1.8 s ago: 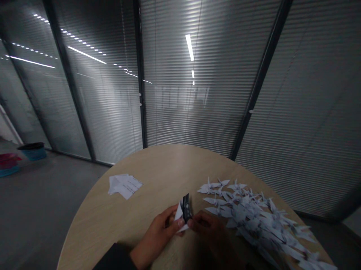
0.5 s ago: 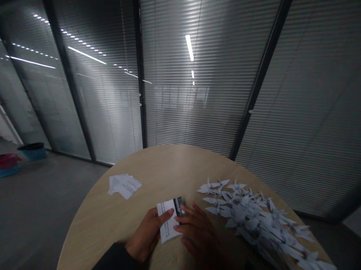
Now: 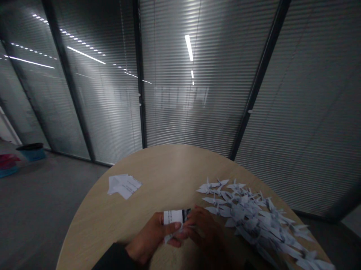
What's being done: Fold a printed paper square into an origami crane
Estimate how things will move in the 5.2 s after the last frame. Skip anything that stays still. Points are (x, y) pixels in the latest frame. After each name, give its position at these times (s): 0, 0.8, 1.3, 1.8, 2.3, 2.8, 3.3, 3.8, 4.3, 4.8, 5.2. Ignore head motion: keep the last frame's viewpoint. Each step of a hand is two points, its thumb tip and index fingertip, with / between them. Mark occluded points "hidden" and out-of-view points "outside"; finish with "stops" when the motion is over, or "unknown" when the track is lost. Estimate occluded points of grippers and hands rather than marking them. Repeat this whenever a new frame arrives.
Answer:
printed paper square: (176, 221) (183, 220) (183, 223) (183, 223) (183, 222) (181, 225) (181, 229) (182, 230) (181, 235) (176, 237) (179, 229)
left hand: (184, 225)/(187, 225) (186, 233)/(185, 218) (184, 223)/(183, 222) (184, 222)/(183, 222) (184, 223)/(183, 223) (187, 224)/(184, 207) (186, 231)/(184, 207) (184, 217)/(179, 217) (181, 211)/(176, 221) (175, 212)/(176, 224) (181, 212)/(179, 223)
right hand: (184, 229)/(184, 230) (190, 216)/(189, 215) (190, 217)/(189, 218) (190, 216)/(188, 218) (190, 216)/(187, 217) (187, 219)/(186, 220) (184, 222)/(183, 229) (188, 216)/(188, 222) (188, 220)/(188, 227) (185, 225)/(187, 232) (187, 219)/(189, 226)

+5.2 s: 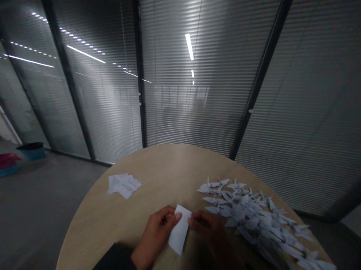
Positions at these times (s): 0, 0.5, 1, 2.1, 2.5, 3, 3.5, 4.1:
printed paper square: (180, 229) (181, 228) (184, 224) (188, 219) (184, 225) (185, 234) (187, 247) (191, 223)
left hand: (182, 212)/(179, 223) (184, 215)/(179, 231) (186, 218)/(184, 242) (188, 221)/(188, 248) (185, 216)/(179, 235) (186, 222)/(174, 240) (190, 231)/(176, 248) (184, 216)/(181, 233)
right hand: (188, 219)/(189, 227) (191, 215)/(191, 222) (192, 213)/(192, 218) (197, 210)/(197, 215) (195, 214)/(193, 220) (190, 214)/(186, 212) (188, 221)/(189, 227) (198, 207)/(195, 211)

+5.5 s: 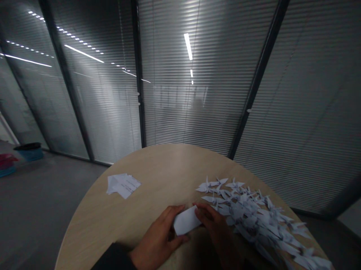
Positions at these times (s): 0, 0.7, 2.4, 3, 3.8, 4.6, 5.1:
printed paper square: (187, 221) (187, 216) (174, 215) (174, 216) (181, 219) (181, 221) (181, 222)
left hand: (185, 240)/(187, 209) (184, 224)/(187, 211) (179, 211)/(182, 209) (175, 210)/(177, 206) (180, 220)/(186, 213) (186, 223)/(179, 223) (184, 222)/(179, 223)
right hand: (196, 209)/(193, 206) (189, 212)/(189, 199) unknown

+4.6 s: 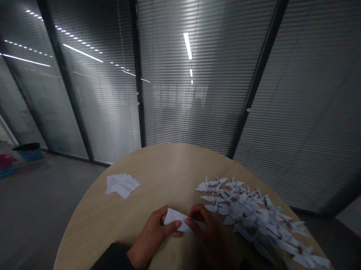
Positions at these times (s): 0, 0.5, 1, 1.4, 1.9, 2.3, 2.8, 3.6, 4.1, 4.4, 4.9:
left hand: (185, 223)/(178, 222) (184, 222)/(179, 223) (184, 224)/(180, 225) (185, 224)/(180, 226) (186, 225)/(182, 228) (187, 227)/(183, 228) (186, 225)/(180, 225) (182, 215)/(180, 224) stops
right hand: (187, 218)/(189, 219) (187, 217)/(185, 218) (185, 220)/(184, 223) (184, 218)/(185, 224) (187, 220)/(187, 226) (186, 220)/(188, 227) (188, 216)/(189, 221) stops

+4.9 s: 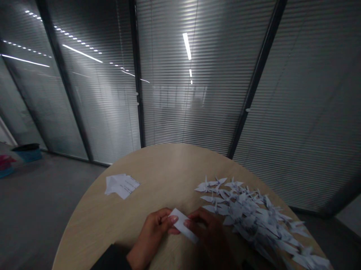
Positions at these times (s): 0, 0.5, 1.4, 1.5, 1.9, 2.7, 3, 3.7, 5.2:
left hand: (182, 216)/(180, 225) (182, 218)/(179, 225) (180, 216)/(181, 220) (181, 218)/(182, 221) (186, 227)/(184, 227) (181, 214)/(185, 224) (185, 225)/(188, 230) (188, 229)/(189, 243) (193, 239)/(194, 262)
right hand: (186, 220)/(187, 223) (187, 220)/(187, 221) (187, 218)/(193, 209) (187, 218)/(193, 210) (186, 220)/(193, 210) (187, 217)/(193, 211) (187, 217)/(193, 212) (187, 218)/(191, 214) (185, 221)/(190, 216)

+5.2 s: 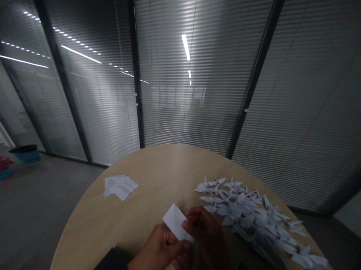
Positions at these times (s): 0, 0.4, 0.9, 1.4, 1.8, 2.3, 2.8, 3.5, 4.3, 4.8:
printed paper square: (179, 224) (185, 215) (185, 225) (182, 229) (180, 231) (181, 226) (180, 225) (186, 227) (180, 217) (183, 214)
left hand: (192, 240)/(193, 263) (185, 227)/(186, 237) (179, 218)/(177, 232) (182, 223)/(183, 226) (178, 220)/(181, 229) (176, 216)/(177, 224) (172, 213)/(172, 224) (187, 246)/(185, 212) (181, 228)/(179, 208) (179, 219)/(180, 209)
right hand: (183, 222)/(189, 217) (186, 215)/(188, 213) (188, 214)/(193, 201) (185, 220)/(185, 224) (183, 221)/(181, 226) (189, 216)/(188, 223) (190, 211)/(186, 216) (194, 212)/(194, 221) (183, 216)/(183, 206) (186, 211)/(183, 204)

